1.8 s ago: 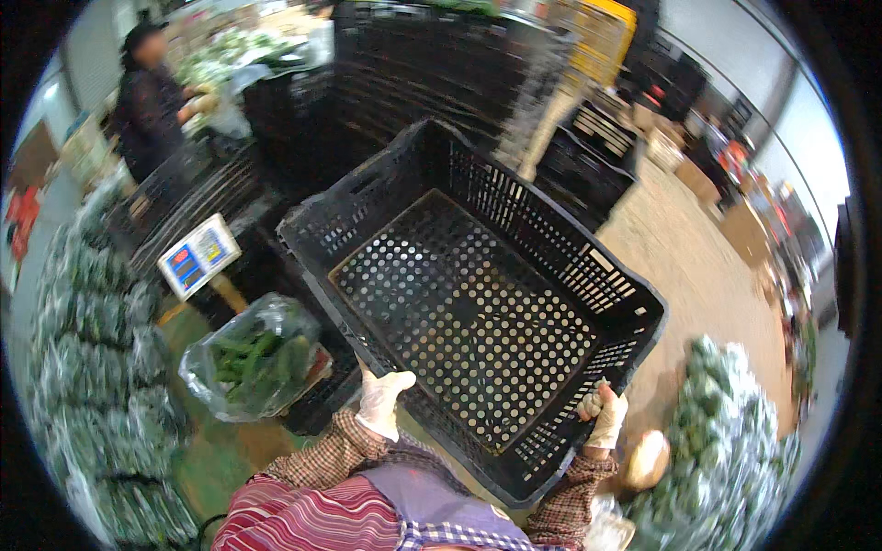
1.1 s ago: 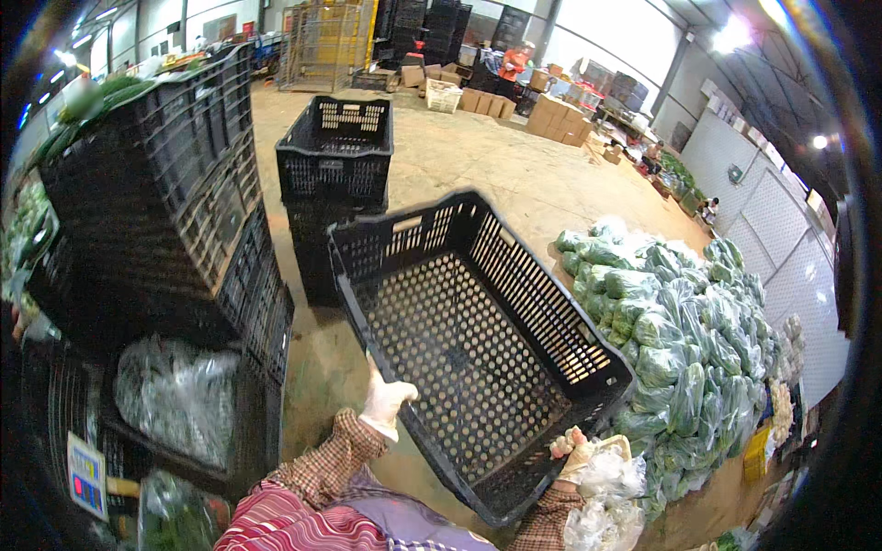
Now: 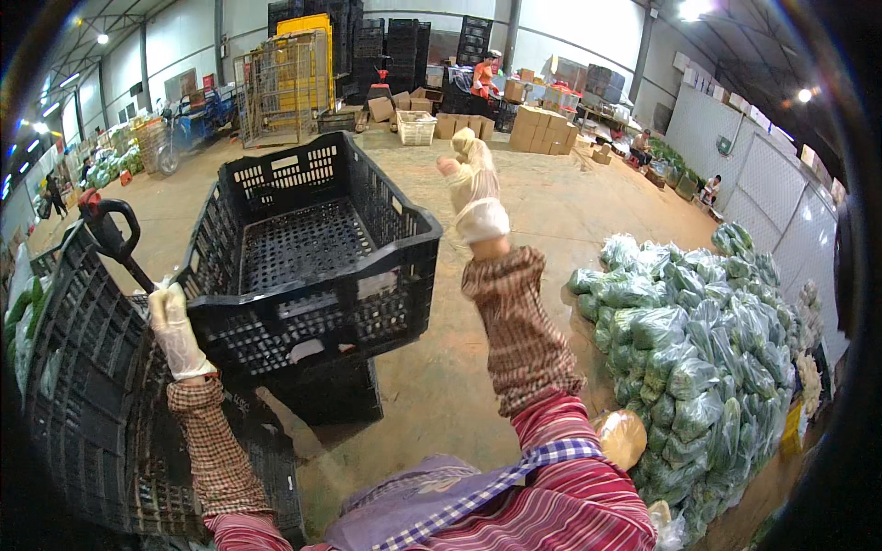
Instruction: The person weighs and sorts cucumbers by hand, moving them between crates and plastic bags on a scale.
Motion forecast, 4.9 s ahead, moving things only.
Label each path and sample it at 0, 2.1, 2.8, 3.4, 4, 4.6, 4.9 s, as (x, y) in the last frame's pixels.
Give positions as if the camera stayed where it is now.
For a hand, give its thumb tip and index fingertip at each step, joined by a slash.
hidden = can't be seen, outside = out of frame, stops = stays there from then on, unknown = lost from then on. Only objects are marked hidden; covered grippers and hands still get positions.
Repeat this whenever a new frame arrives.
empty black plastic crate: (310, 255) (283, 239) (250, 245) (274, 250) (234, 234) stops
left hand: (163, 291)/(167, 292) (149, 264)/(166, 263) (145, 264)/(155, 253) (148, 259)/(155, 256) (261, 461)/(273, 471) outside outside
right hand: (428, 165)/(440, 147) (364, 168)/(361, 169) (355, 178)/(351, 173) (356, 179)/(351, 179) (421, 372)/(421, 382) (366, 448)/(365, 448) outside/(320, 549)

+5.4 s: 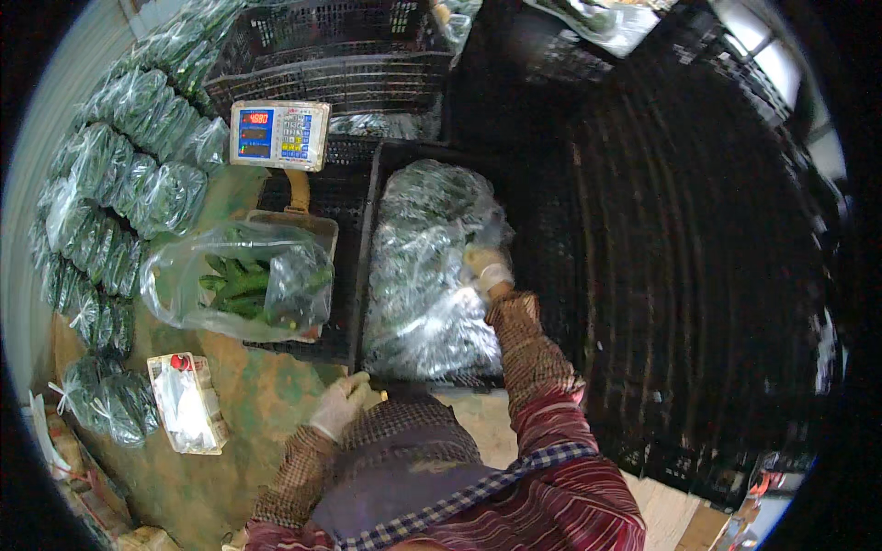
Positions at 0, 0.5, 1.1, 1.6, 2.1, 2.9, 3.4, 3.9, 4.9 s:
clear plastic crate liner: (434, 269) (423, 266) (439, 244) (462, 305) (447, 315) (453, 340) (457, 366) (432, 298) (436, 277)
left hand: (366, 388)/(363, 372) (385, 356)/(380, 348) (415, 296)/(410, 292) (427, 290)/(435, 261) (370, 306)/(372, 289) (395, 369)/(390, 368) (386, 473)/(391, 435) (340, 416)/(340, 390) (312, 392)/(313, 365)
right hand: (469, 263)/(472, 260) (436, 185)/(441, 176) (435, 189)/(438, 189) (502, 443)/(503, 432) (506, 403)/(512, 396) (444, 391)/(448, 390) (472, 470)/(481, 460) (491, 347)/(516, 324) (477, 264)/(463, 226)

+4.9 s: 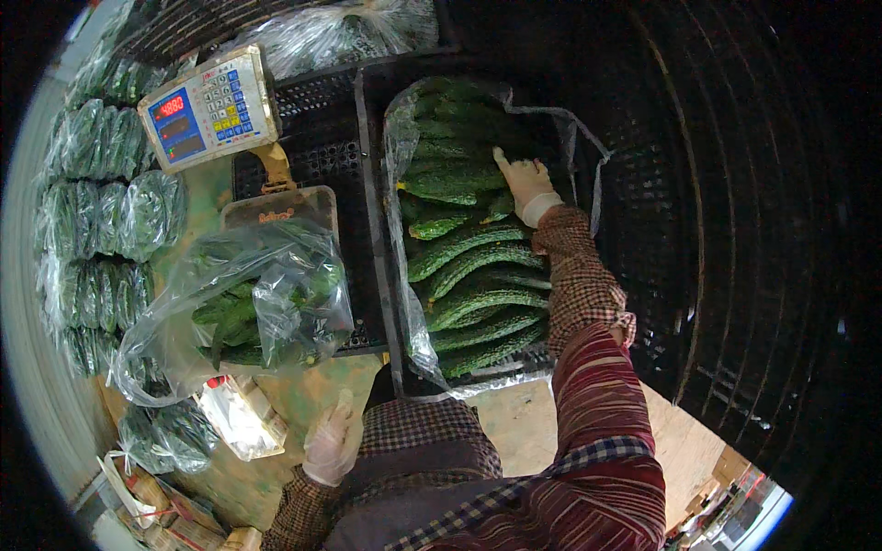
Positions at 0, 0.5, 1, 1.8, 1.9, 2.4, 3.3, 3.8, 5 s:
clear plastic bag of cucumbers: (245, 306) (245, 306) (245, 306) (222, 315) (227, 315) (276, 292) (254, 286) (229, 269) (260, 290)
pair of cucumbers: (475, 186) (652, 132) (494, 202) (225, 283) (249, 264) hidden hidden hidden hidden
left hand: (357, 423)/(349, 392) (157, 432)/(118, 426) (160, 359)/(129, 343) (110, 364)/(119, 328) (118, 359)/(127, 326) (158, 368)/(165, 343) (78, 287)/(88, 294) (101, 304)/(114, 307) (140, 360)/(152, 359)
right hand: (526, 201)/(500, 153) (629, 176)/(619, 90) (508, 256)/(523, 205) (250, 291)/(236, 265) (292, 264)/(263, 234) (320, 376)/(284, 345) (390, 232)/(392, 206) (234, 266)/(231, 274) (293, 331)/(312, 314)

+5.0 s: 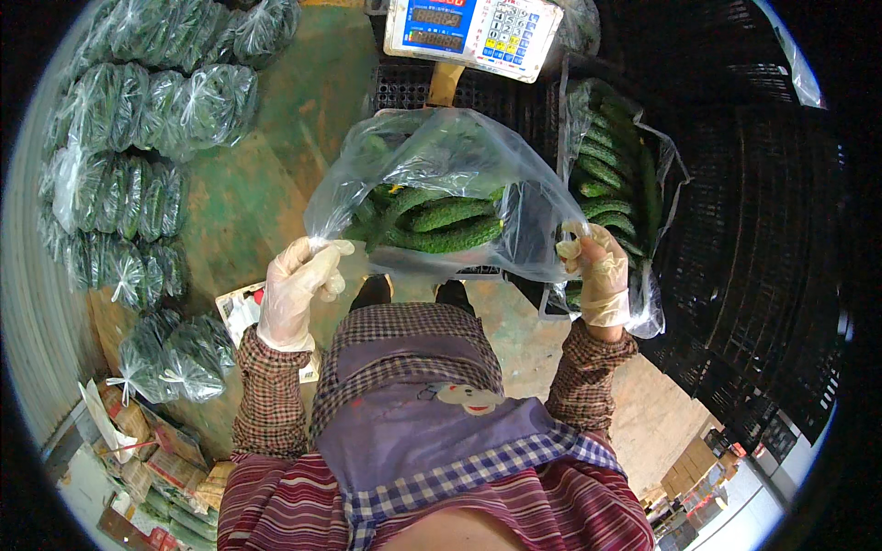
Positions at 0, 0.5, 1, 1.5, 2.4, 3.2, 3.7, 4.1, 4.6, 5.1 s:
clear plastic bag of cucumbers: (438, 200) (442, 198) (434, 193) (410, 181) (422, 199) (417, 192) (412, 186) (366, 193) (219, 109) (192, 103)
left hand: (331, 250)/(345, 250) (406, 204)/(413, 221) (344, 151)/(365, 170) (440, 241)/(453, 233) (355, 156)/(352, 157) (369, 152)/(372, 140) (395, 197)/(400, 173) (331, 161)/(355, 177) (186, 144)/(197, 159) (201, 154)/(202, 156)
right hand: (589, 235)/(572, 227) (580, 213)/(513, 187) (610, 200)/(526, 157) (453, 193)/(403, 161) (456, 276)/(452, 276) (444, 274)/(453, 271) (428, 215)/(427, 204) (351, 186)/(362, 183) (208, 117)/(214, 115) (204, 136)/(203, 129)

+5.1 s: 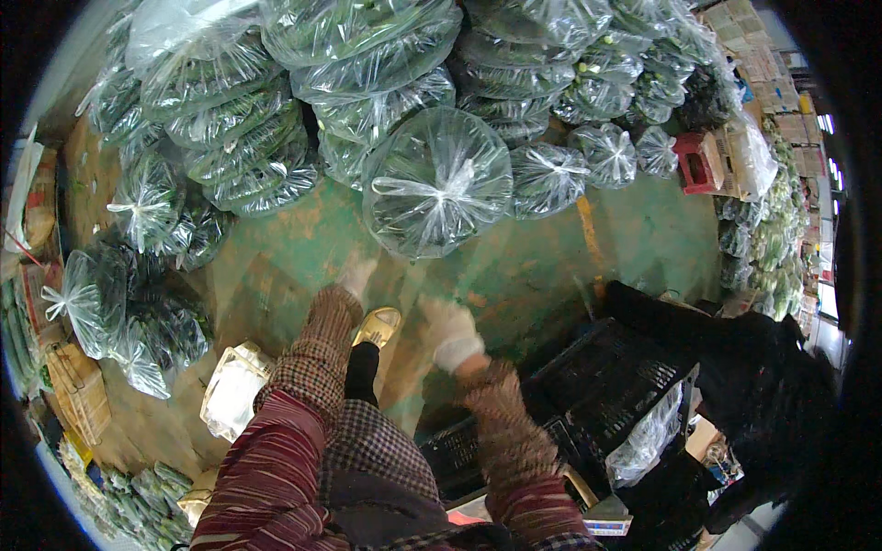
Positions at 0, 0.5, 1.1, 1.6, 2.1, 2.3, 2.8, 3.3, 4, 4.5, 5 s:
clear plastic bag: hidden hidden (250, 397) (239, 407) (167, 519) outside outside outside outside outside outside
left hand: (374, 265)/(367, 250) (285, 459)/(282, 453) (271, 429)/(250, 421) (244, 427)/(245, 428) (170, 523)/(165, 518) outside/(176, 549) outside outside outside outside outside
right hand: (423, 326)/(425, 302) (419, 509)/(422, 495) (361, 518)/(361, 507) (307, 497)/(308, 487) (233, 466)/(233, 458) (238, 528)/(238, 518) outside outside outside outside outside

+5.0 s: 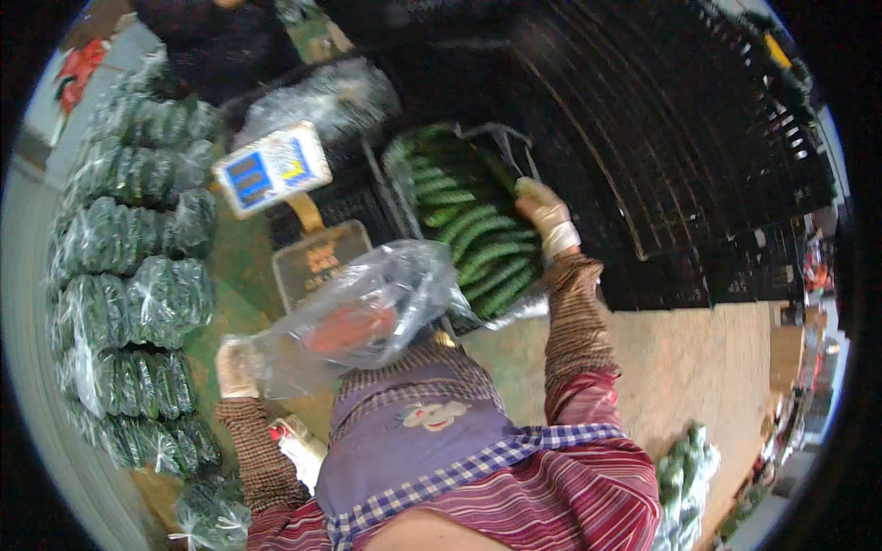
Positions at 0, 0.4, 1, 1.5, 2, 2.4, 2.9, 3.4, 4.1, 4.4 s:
clear plastic bag: (358, 314) (368, 318) (337, 327) (356, 318) (370, 307) (354, 305) (347, 307) (320, 322) (291, 313) (323, 295)
pair of cucumbers: (475, 231) (470, 245) (469, 234) (469, 250) (534, 183) (547, 295) (508, 287) (327, 362) (330, 323) (324, 309)
left hand: (233, 341)/(239, 343) (260, 351)/(262, 341) (240, 377)/(236, 366) (259, 373)/(261, 376) (295, 313)/(303, 311) (320, 258)/(330, 266) (278, 323)/(287, 258) (222, 348)/(221, 322) (215, 364)/(207, 317) (247, 343)/(242, 307)
right hand: (522, 209)/(521, 188) (498, 269)/(492, 255) (488, 239)/(470, 206) (491, 245)/(484, 227) (512, 214)/(495, 184) (519, 374)/(535, 298) (469, 334)/(459, 249) (323, 359)/(293, 330) (345, 326)/(334, 312) (341, 319)/(336, 302)

